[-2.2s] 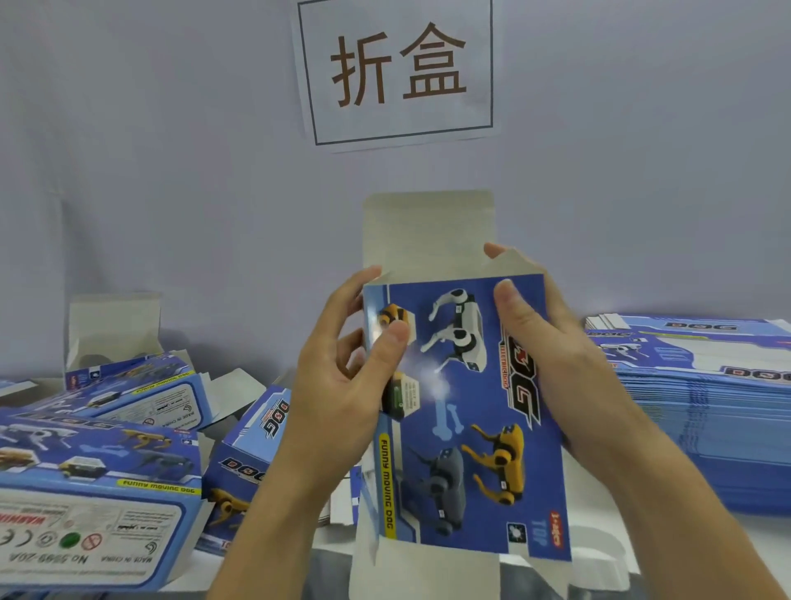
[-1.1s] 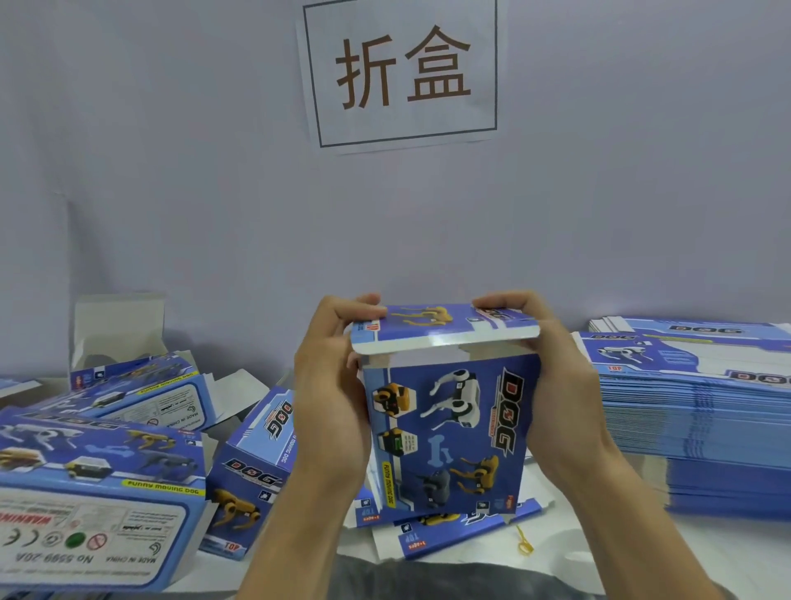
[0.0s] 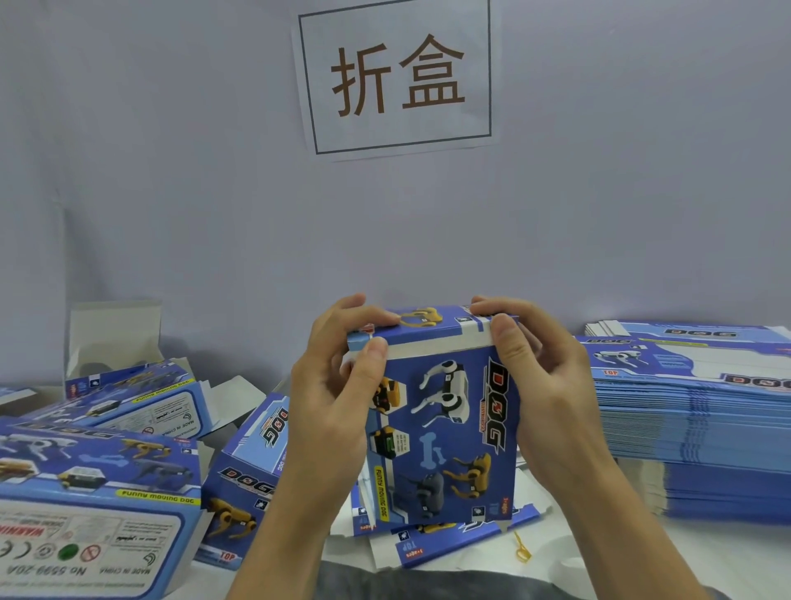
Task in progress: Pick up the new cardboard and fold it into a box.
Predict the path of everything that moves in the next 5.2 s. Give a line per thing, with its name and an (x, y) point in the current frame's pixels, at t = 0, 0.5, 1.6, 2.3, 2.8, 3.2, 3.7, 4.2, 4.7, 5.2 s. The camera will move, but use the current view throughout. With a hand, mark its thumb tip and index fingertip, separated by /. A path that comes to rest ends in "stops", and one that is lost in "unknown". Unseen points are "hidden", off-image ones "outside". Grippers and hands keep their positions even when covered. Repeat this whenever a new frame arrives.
blue robot dog toy box: (440, 423) (443, 422) (445, 422) (437, 421) (433, 418) (436, 418) (429, 415) (338, 328) (456, 317) (415, 464)
left hand: (374, 335)/(392, 319) (376, 329)/(390, 310) (410, 357)/(424, 343) (422, 371)/(424, 348) (402, 347)/(423, 354) (427, 383)/(424, 363) (386, 339)/(395, 303) (221, 334)/(222, 325) (373, 353)/(408, 361) (351, 357)/(360, 330)
right hand: (499, 317)/(472, 315) (492, 316)/(479, 311) (507, 341)/(492, 335) (465, 359)/(458, 336) (464, 361)/(456, 358) (462, 379)/(456, 371) (443, 374)/(441, 352) (433, 379)/(419, 428) (500, 340)/(497, 335) (442, 406)/(451, 337)

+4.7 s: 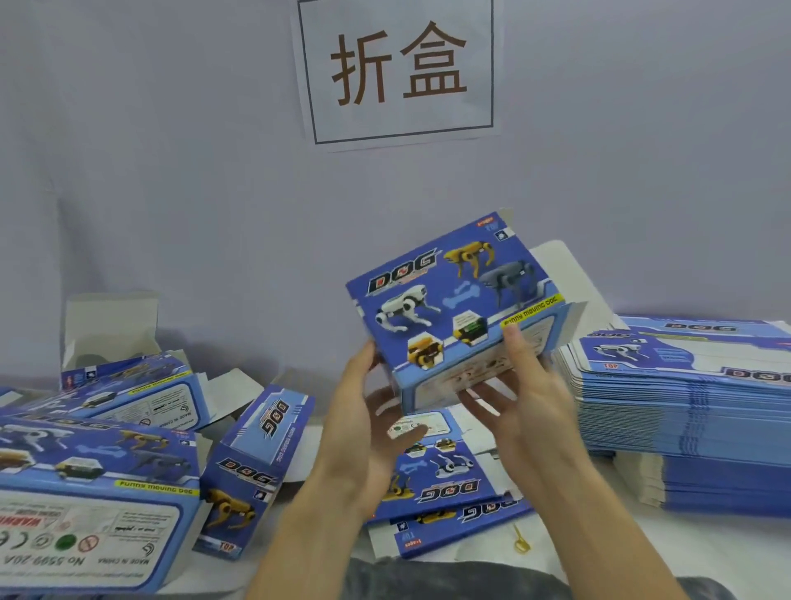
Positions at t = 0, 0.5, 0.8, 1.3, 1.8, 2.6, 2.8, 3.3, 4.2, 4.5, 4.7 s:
blue robot dog toy box: (457, 309) (416, 456) (440, 468) (439, 484) (441, 487) (465, 490) (446, 485) (436, 487) (426, 478) (426, 482) (426, 455)
left hand: (373, 345)/(408, 354) (351, 348)/(360, 322) (382, 368)/(386, 338) (368, 382)/(391, 404) (367, 380)/(397, 383) (430, 389)/(450, 382) (396, 382)/(422, 376) (381, 379)/(408, 380) (349, 381)/(377, 392) (350, 370)/(378, 373) (343, 348)/(367, 339)
right hand: (502, 332)/(498, 328) (443, 398)/(452, 329) (447, 374)/(458, 322) (469, 361)/(450, 342) (465, 372)/(451, 345) (539, 381)/(515, 370) (497, 365)/(468, 378) (488, 368)/(441, 375) (499, 360)/(454, 380) (472, 377)/(461, 346) (474, 354)/(490, 317)

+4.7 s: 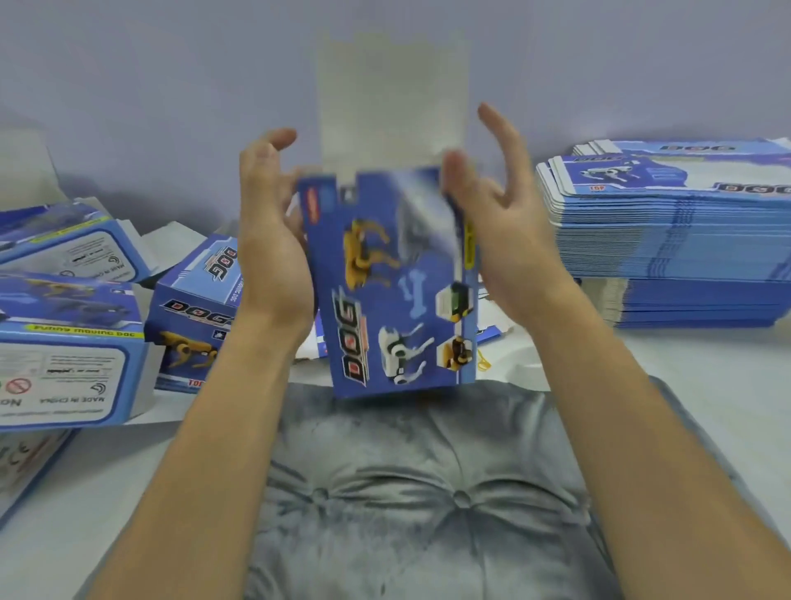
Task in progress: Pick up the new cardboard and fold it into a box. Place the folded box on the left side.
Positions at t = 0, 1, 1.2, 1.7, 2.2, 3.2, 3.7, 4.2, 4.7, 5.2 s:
blue robot dog toy box: (389, 282) (403, 415) (401, 403) (403, 396) (350, 225) hidden hidden hidden hidden hidden
second blue robot dog toy box: (365, 265) (365, 265) (365, 265) (365, 265) (365, 265) (375, 303) (376, 288) (417, 205) (449, 197) (413, 203)
left hand: (275, 152)/(309, 146) (349, 282)/(355, 267) (353, 297)/(355, 274) (351, 287)/(358, 273) (346, 224)/(300, 191) (395, 328)/(382, 284) (374, 307)/(372, 285) (411, 259)/(407, 223) (340, 193)/(291, 148) (403, 208)/(320, 147)
right hand: (445, 156)/(468, 116) (409, 293)/(408, 274) (410, 293)/(404, 274) (421, 299)/(412, 277) (446, 218)/(425, 245) (445, 285)/(428, 275) (468, 266)/(444, 258) (397, 216)/(394, 212) (516, 191)/(496, 188) (462, 183)/(491, 119)

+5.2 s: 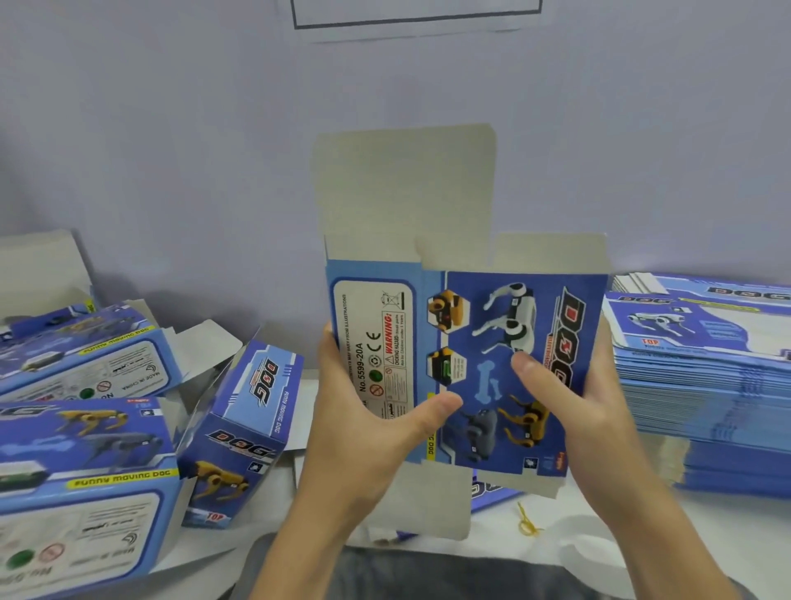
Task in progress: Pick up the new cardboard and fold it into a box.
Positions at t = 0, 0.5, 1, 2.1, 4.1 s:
second blue robot dog toy box: (463, 365) (482, 400) (443, 400) (454, 433) (530, 443)
left hand: (462, 402)/(375, 313) (478, 411)/(459, 357) (423, 333)/(339, 231) (455, 324)/(336, 219) (421, 299)/(436, 276)
right hand: (520, 361)/(547, 290) (520, 368)/(517, 288) (481, 355)/(553, 230) (506, 322)/(503, 290) (533, 280)/(503, 259)

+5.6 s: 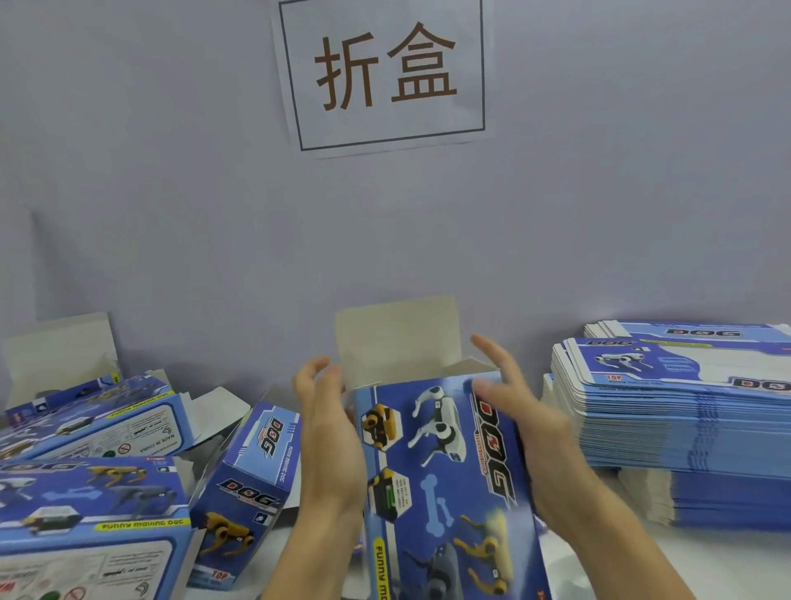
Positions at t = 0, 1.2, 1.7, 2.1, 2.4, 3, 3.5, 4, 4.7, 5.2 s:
second blue robot dog toy box: (447, 495) (501, 548) (498, 553) (507, 545) (509, 513) (450, 419) (444, 482) (440, 489) (437, 474) (437, 476)
left hand: (337, 363)/(355, 358) (408, 427)/(411, 419) (411, 423)/(409, 400) (412, 413)/(416, 392) (438, 388)/(428, 354) (377, 341)/(370, 312) (396, 356)/(397, 362) (368, 353)/(375, 322) (374, 365)/(379, 340) (379, 369)/(388, 357)
right hand: (452, 382)/(455, 349) (479, 411)/(464, 409) (475, 434)/(458, 397) (482, 424)/(465, 397) (535, 365)/(536, 340) (485, 337)/(482, 261) (474, 339)/(466, 381) (480, 351)/(461, 342) (481, 357)/(466, 351) (481, 358)/(467, 356)

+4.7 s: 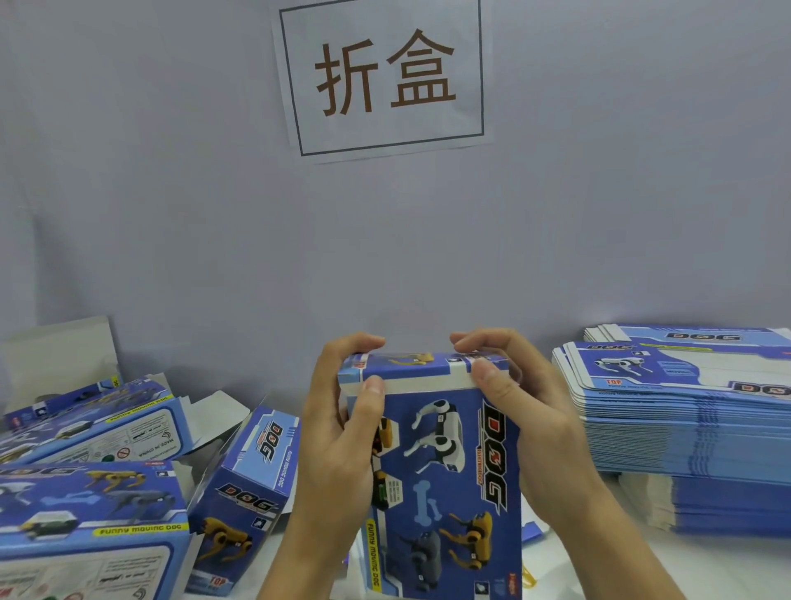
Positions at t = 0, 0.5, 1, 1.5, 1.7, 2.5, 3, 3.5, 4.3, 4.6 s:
second blue robot dog toy box: (435, 480) (435, 482) (434, 483) (432, 486) (438, 486) (436, 484) (436, 480) (328, 364) (422, 418) (396, 488)
left hand: (372, 370)/(377, 345) (377, 374)/(386, 362) (397, 376)/(388, 368) (401, 385)/(399, 374) (392, 373)/(396, 353) (425, 409)/(411, 393) (406, 392)/(392, 361) (220, 366)/(212, 376) (369, 387)/(318, 342) (367, 389)/(323, 338)
right hand: (479, 362)/(464, 356) (479, 363)/(465, 361) (475, 367)/(463, 360) (476, 377)/(458, 377) (484, 384)/(464, 383) (477, 370)/(456, 372) (457, 379)/(442, 358) (385, 414)/(399, 466) (450, 415)/(501, 320) (417, 450)/(447, 349)

